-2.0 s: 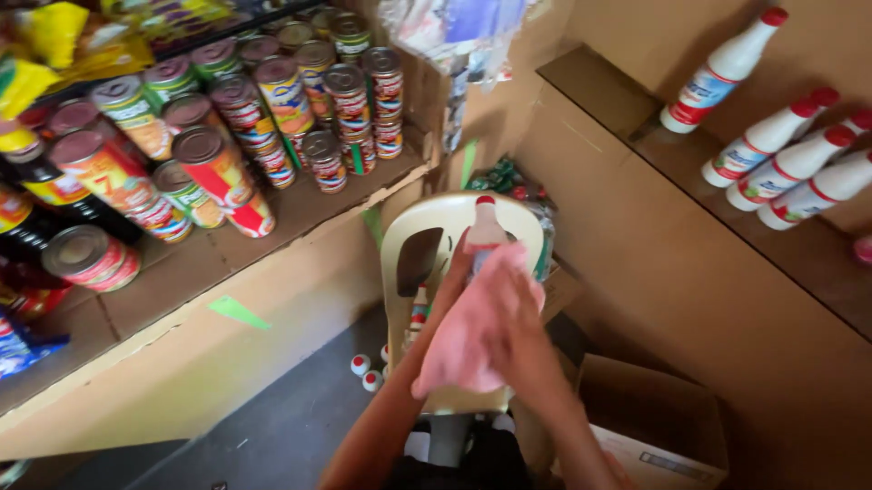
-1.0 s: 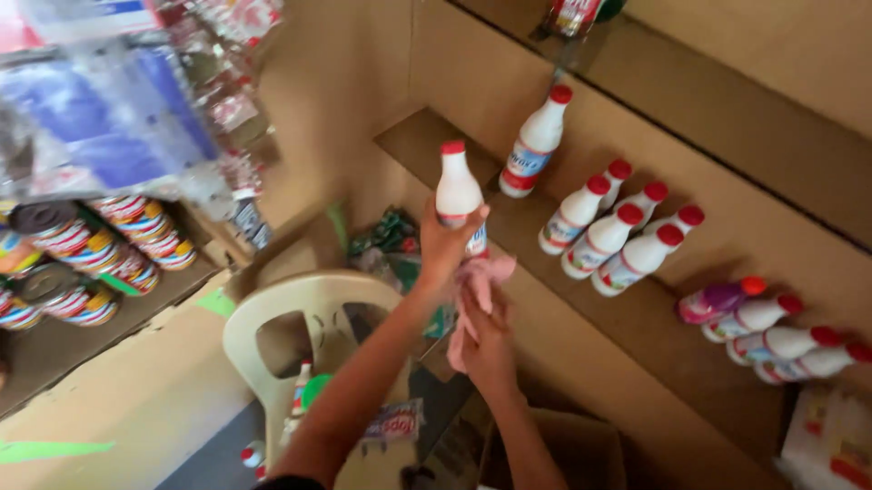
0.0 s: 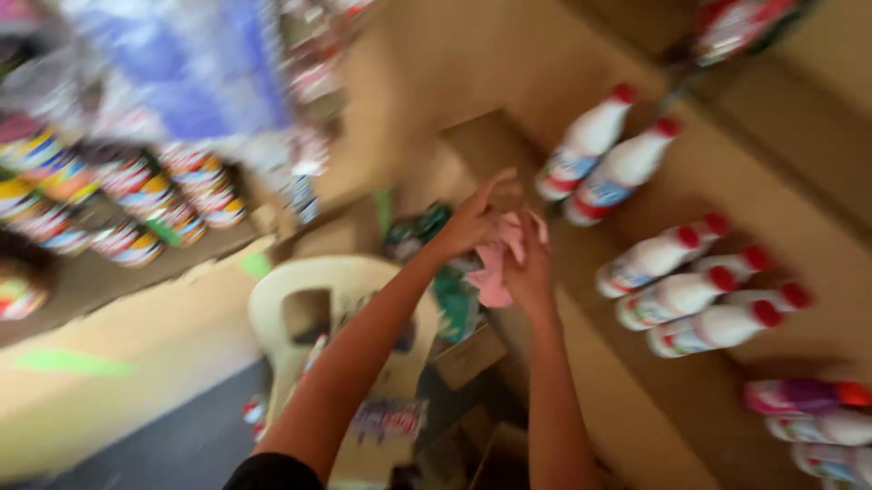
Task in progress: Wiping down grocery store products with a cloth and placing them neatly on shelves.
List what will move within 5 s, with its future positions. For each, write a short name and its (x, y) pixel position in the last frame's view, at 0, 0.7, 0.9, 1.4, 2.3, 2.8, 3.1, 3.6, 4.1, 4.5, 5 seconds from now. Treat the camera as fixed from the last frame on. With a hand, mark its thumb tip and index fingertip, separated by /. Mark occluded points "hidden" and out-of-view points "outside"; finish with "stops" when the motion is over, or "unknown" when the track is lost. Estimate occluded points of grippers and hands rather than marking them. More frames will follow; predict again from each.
pink cloth: (496, 259) (347, 415) (337, 408) (299, 392) (312, 402) (323, 387) outside outside outside outside outside
small white bleach bottle: (314, 369) (314, 369) (314, 369) (304, 385) (265, 395) (315, 440) (364, 426) outside outside outside (830, 453)
left hand: (498, 214)/(508, 168) (267, 411)/(278, 401) (285, 422)/(295, 413) (302, 409)/(293, 386) (264, 410)/(277, 390) (299, 430)/(319, 404) (345, 444)/(399, 445) outside outside outside (814, 460)/(830, 424)
right hand: (507, 248)/(520, 212) (327, 420)/(347, 382) (304, 421)/(327, 364) (284, 402)/(303, 369) (311, 389)/(323, 359) (311, 402)/(349, 363) outside outside outside outside outside

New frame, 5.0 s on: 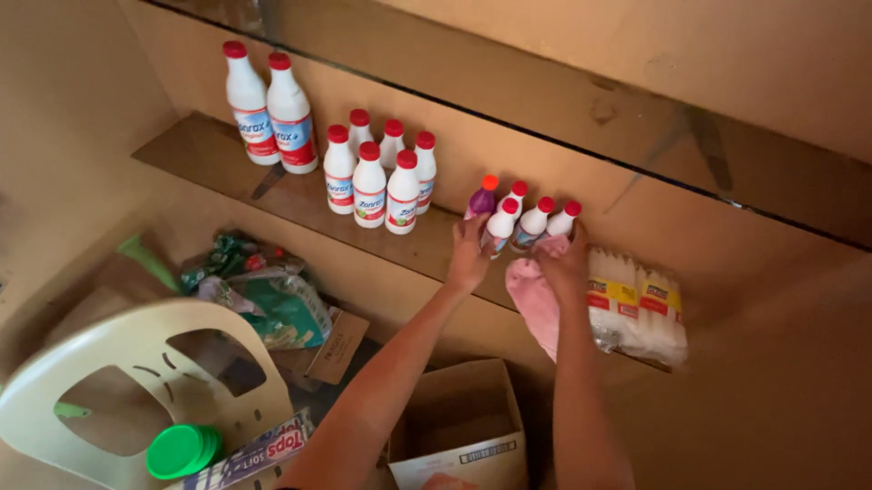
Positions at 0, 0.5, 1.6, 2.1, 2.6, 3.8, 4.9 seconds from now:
pink cloth: (537, 293) (534, 294) (506, 298) (509, 304) (494, 325) (343, 436) (261, 454)
small white bleach bottle: (499, 229) (501, 226) (496, 225) (476, 224) stops
small white bleach bottle: (559, 227) (559, 232) (522, 232) (503, 232) stops
purple Tops Soft bar pack: (248, 460) (248, 460) (248, 460) (248, 460) (248, 460) (248, 460) (219, 464)
left hand: (495, 238)/(486, 212) (490, 252)/(483, 221) (483, 245)/(480, 216) (466, 251)/(470, 225) (467, 250)/(468, 210) (327, 424)/(325, 403) outside
right hand: (544, 243)/(574, 229) (544, 249)/(582, 220) (512, 252)/(534, 236) (514, 262)/(537, 247) (497, 279)/(502, 254) (326, 400)/(327, 391) (246, 471)/(246, 443)

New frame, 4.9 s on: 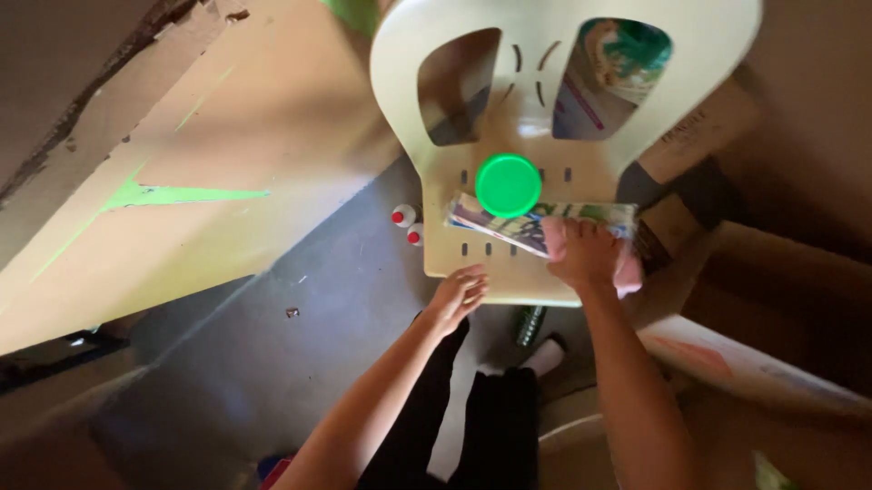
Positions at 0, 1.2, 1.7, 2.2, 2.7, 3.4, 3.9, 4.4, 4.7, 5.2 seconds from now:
pink cloth: (586, 252) hidden outside outside outside outside outside hidden outside hidden
purple Tops Soft bar pack: (531, 229) outside outside outside outside outside outside outside outside hidden
left hand: (477, 277)/(483, 267) outside outside outside outside outside unknown

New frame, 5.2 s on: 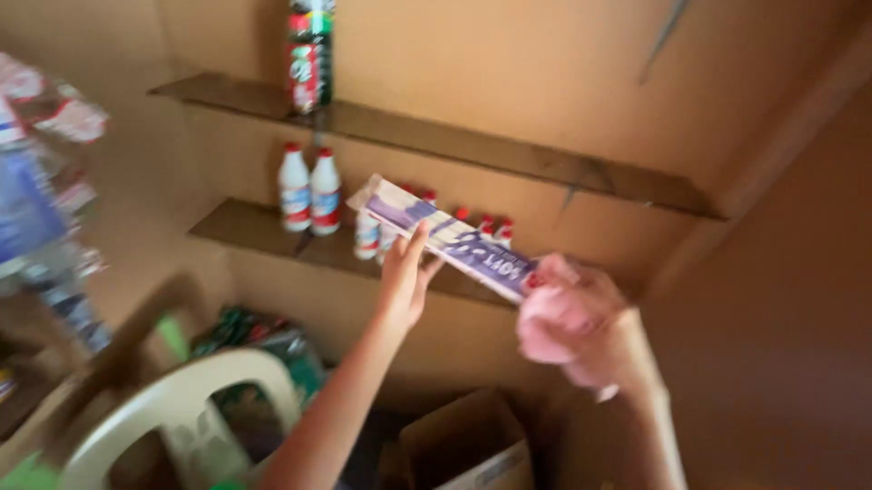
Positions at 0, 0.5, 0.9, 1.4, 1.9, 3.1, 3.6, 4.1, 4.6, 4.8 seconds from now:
pink cloth: (559, 316) (694, 192) (681, 201) (683, 211) (680, 227) outside outside outside (316, 472) (324, 413)
purple Tops Soft bar pack: (456, 245) (587, 140) (579, 161) (582, 172) (600, 173) hidden hidden hidden hidden hidden
left hand: (418, 233)/(424, 231) (516, 121)/(495, 107) (519, 149)/(518, 137) (526, 173)/(525, 155) (534, 167)/(518, 153) outside outside outside outside/(275, 469) (227, 463)/(308, 443)
right hand: (547, 337)/(551, 286) (677, 186)/(680, 143) (646, 214)/(638, 190) (665, 206)/(652, 190) (694, 203)/(677, 193) outside outside outside outside/(299, 467) (349, 440)/(319, 433)

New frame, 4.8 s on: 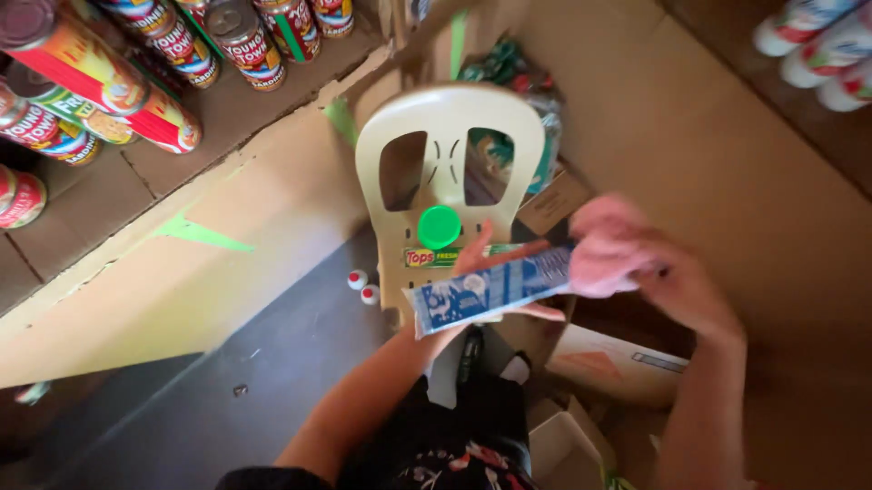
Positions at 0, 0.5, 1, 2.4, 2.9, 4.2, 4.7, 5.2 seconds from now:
pink cloth: (606, 248) (598, 185) (530, 239) (538, 115) (514, 293) (622, 292) hidden outside
blue Tops Royal bar pack: (511, 283) (525, 264) (535, 226) (511, 229) (499, 204) (565, 137) outside outside
left hand: (483, 221)/(556, 252) (510, 219)/(550, 224) (486, 189)/(542, 183) (493, 185)/(519, 192) (475, 140)/(493, 122) (563, 125)/(580, 89) outside outside
right hand: (614, 292)/(592, 266) (559, 195)/(590, 156) (490, 278)/(522, 234) (529, 146)/(558, 91) (514, 305)/(521, 276) (582, 296)/(644, 245) unknown

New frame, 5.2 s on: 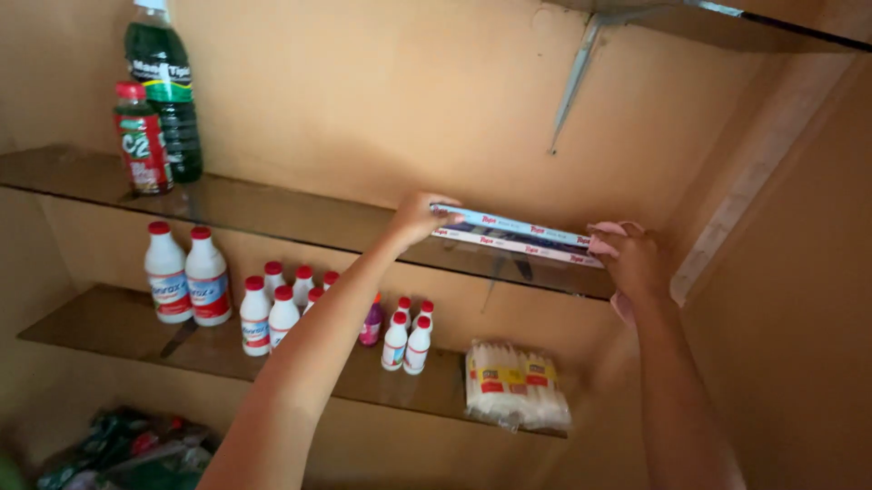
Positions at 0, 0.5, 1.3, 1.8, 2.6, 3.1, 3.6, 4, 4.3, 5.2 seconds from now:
pink cloth: (610, 252) (619, 266) (406, 410) outside outside outside outside outside outside outside
left hand: (461, 219)/(457, 205) (459, 233)/(456, 211) (396, 409)/(395, 369) outside outside outside outside outside outside outside
right hand: (598, 250)/(597, 229) (596, 259)/(594, 234) (405, 392)/(398, 363) outside outside outside outside outside outside outside

